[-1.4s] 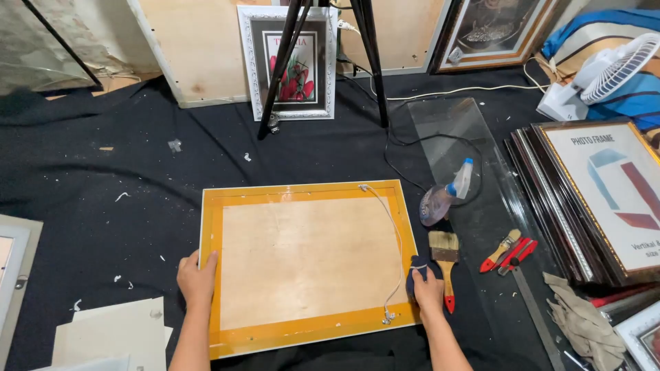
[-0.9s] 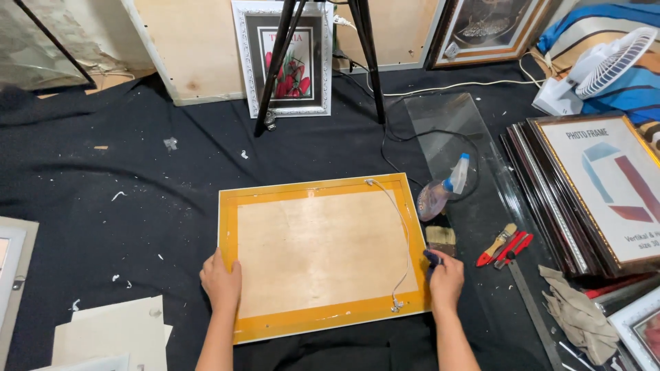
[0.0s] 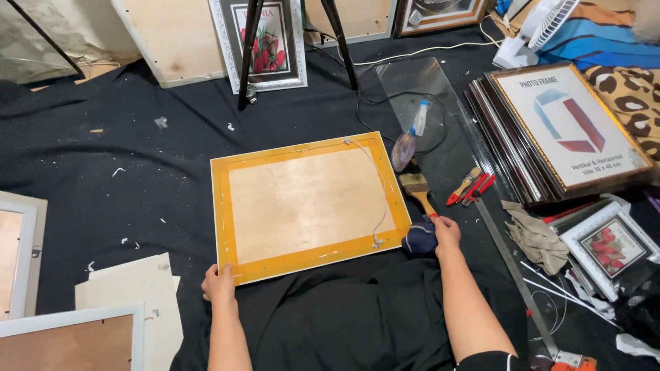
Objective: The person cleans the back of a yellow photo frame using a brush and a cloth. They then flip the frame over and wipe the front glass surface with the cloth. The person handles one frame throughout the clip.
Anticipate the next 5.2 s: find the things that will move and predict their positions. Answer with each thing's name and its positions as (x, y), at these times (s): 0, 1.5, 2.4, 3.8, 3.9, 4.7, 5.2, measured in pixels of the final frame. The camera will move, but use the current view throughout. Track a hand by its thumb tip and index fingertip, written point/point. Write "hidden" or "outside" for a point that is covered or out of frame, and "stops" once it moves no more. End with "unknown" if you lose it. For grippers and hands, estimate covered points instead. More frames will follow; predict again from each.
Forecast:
wide brush with red-tipped handle: (419, 194) (335, 222) (236, 218) (315, 173) (352, 166) (218, 178) (376, 113)
navy cloth with white trim: (420, 239) (345, 237) (245, 242) (325, 193) (362, 188) (229, 202) hidden
left hand: (224, 265)/(215, 266) (202, 258)/(216, 262) (202, 243)/(211, 250) (208, 238)/(214, 241) (208, 238)/(212, 242) (230, 237)/(208, 240) (237, 237)/(208, 240)
right hand: (433, 216)/(438, 217) (344, 208)/(350, 212) (240, 215)/(245, 213) (327, 166)/(328, 169) (363, 161)/(367, 164) (229, 172)/(231, 176) (380, 113)/(384, 116)

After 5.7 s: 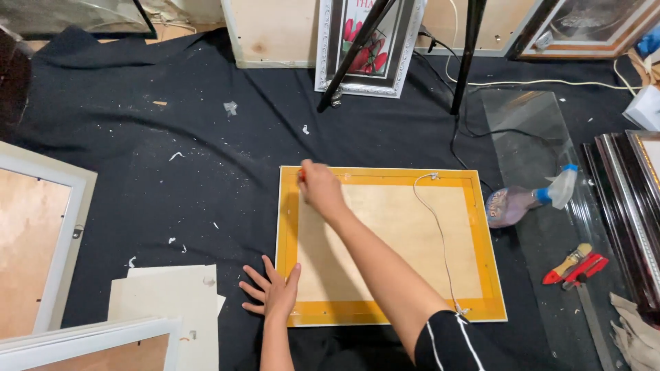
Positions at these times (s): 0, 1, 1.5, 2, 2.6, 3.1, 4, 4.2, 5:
wide brush with red-tipped handle: (302, 177) (321, 169) (435, 177) (474, 178) (492, 226) (503, 215) (535, 307) (525, 304) (365, 300)
navy cloth with white trim: hidden (350, 198) (467, 209) (469, 216) (486, 259) (486, 244) (540, 340) (552, 341) (369, 334)
left hand: (298, 264)/(263, 258) (299, 265)/(263, 258) (301, 266)/(263, 259) (301, 264)/(263, 258) (298, 264)/(264, 258) (295, 272)/(269, 264) (288, 276)/(273, 270) (259, 285)/(264, 277) (260, 290)/(264, 282)
right hand: (302, 178)/(307, 177) (325, 172)/(321, 168) (444, 178)/(438, 174) (477, 174)/(479, 173) (494, 223)/(496, 225) (509, 215)/(505, 211) (540, 303)/(536, 303) (529, 306)/(523, 301) (358, 306)/(360, 298)

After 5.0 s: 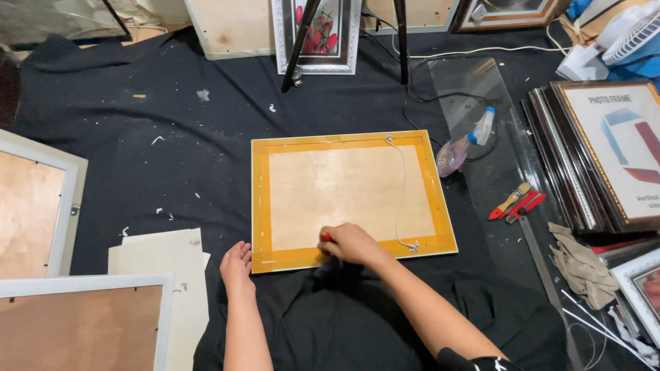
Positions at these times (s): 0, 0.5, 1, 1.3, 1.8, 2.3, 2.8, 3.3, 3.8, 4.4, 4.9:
wide brush with red-tipped handle: (327, 242) (270, 249) (283, 228) (285, 150) (264, 155) (385, 130) (315, 157) (353, 175) (396, 203) (325, 227) (429, 231)
navy cloth with white trim: (332, 270) (279, 269) (302, 249) (293, 168) (277, 170) (395, 156) (325, 186) (367, 197) (356, 218) (343, 246) (432, 261)
right hand: (321, 246)/(323, 242) (265, 249)/(268, 246) (288, 215)/(286, 219) (292, 144)/(295, 151) (271, 145)/(275, 151) (389, 120)/(396, 126) (316, 155)/(321, 153) (364, 166)/(364, 171) (398, 196)/(402, 197) (334, 218)/(335, 222) (431, 226)/(436, 227)

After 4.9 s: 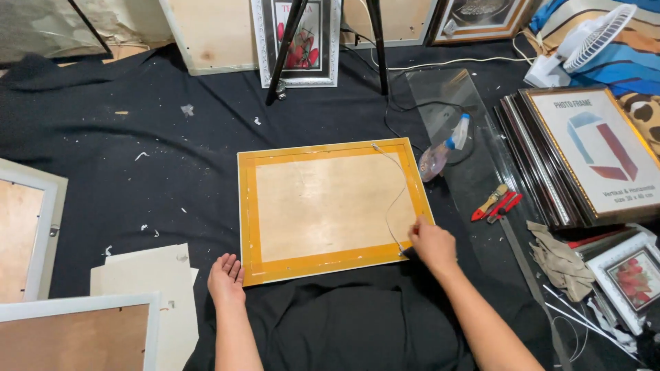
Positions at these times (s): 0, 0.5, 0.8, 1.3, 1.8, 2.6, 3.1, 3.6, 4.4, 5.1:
wide brush with red-tipped handle: (414, 234) (248, 256) (269, 262) (248, 159) (277, 138) (332, 130) (368, 231) (381, 167) (397, 153) (386, 234)
navy cloth with white trim: (418, 264) (261, 279) (297, 269) (258, 171) (313, 131) (347, 146) (402, 249) (400, 193) (402, 181) (411, 261)
left hand: (219, 260)/(228, 255) (203, 270)/(212, 264) (204, 256)/(214, 251) (206, 253)/(219, 248) (208, 251)/(222, 247) (209, 253)/(222, 250) (232, 247)/(232, 247) (262, 256)/(231, 251) (262, 256)/(227, 252) (386, 241)/(395, 231)
right hand: (415, 230)/(420, 230) (253, 249)/(256, 245) (270, 251)/(272, 247) (246, 148)/(253, 153) (278, 138)/(282, 136) (336, 136)/(338, 131) (368, 222)/(367, 225) (388, 175)/(385, 166) (401, 162)/(392, 150) (414, 231)/(411, 211)

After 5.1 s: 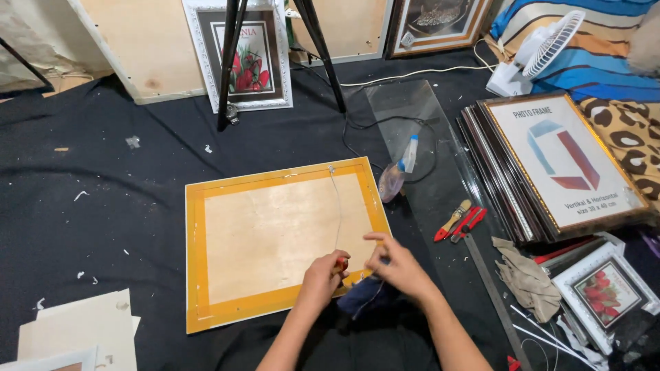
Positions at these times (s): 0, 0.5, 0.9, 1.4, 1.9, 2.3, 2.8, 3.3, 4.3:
wide brush with red-tipped handle: (340, 265) (357, 218) (365, 205) (351, 167) (379, 243) (360, 201) (346, 187) (334, 269) (290, 283)
navy cloth with white trim: (363, 296) (418, 238) (423, 238) (407, 242) (413, 231) (402, 222) stops
left hand: (340, 272)/(349, 261) (376, 220)/(359, 213) (373, 223)/(372, 220) (361, 179)/(358, 174) (384, 254)/(392, 238) (369, 211)/(371, 208) (341, 197)/(347, 186) (331, 289)/(344, 266) (296, 289)/(288, 284)
right hand: (365, 262)/(363, 239) (447, 218)/(437, 216) (448, 216)/(437, 215) (424, 219)/(417, 219) (426, 216)/(430, 210) (415, 223)/(418, 216) (405, 224)/(402, 220) (402, 226)/(397, 223) (399, 230)/(393, 228)

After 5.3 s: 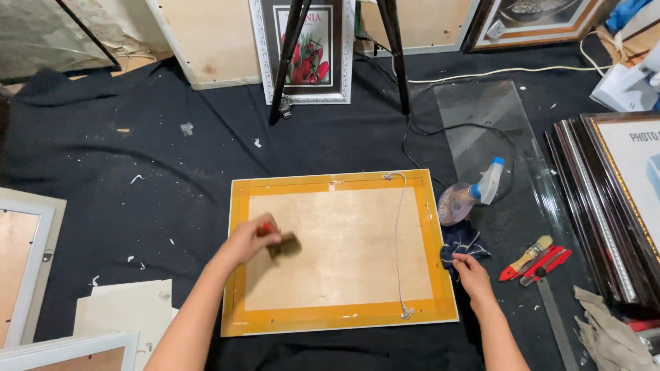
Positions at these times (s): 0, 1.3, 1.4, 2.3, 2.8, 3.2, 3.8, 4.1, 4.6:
wide brush with red-tipped handle: (277, 239) (241, 220) (235, 259) (415, 302) (381, 303) (236, 299) (402, 269) (243, 279) (389, 253)
left hand: (280, 238)/(275, 238) (240, 236)/(244, 224) (232, 280)/(239, 263) (423, 300)/(422, 303) (380, 300)/(381, 302) (242, 300)/(240, 296) (397, 257)/(396, 259) (239, 272)/(237, 272) (396, 258)/(390, 253)

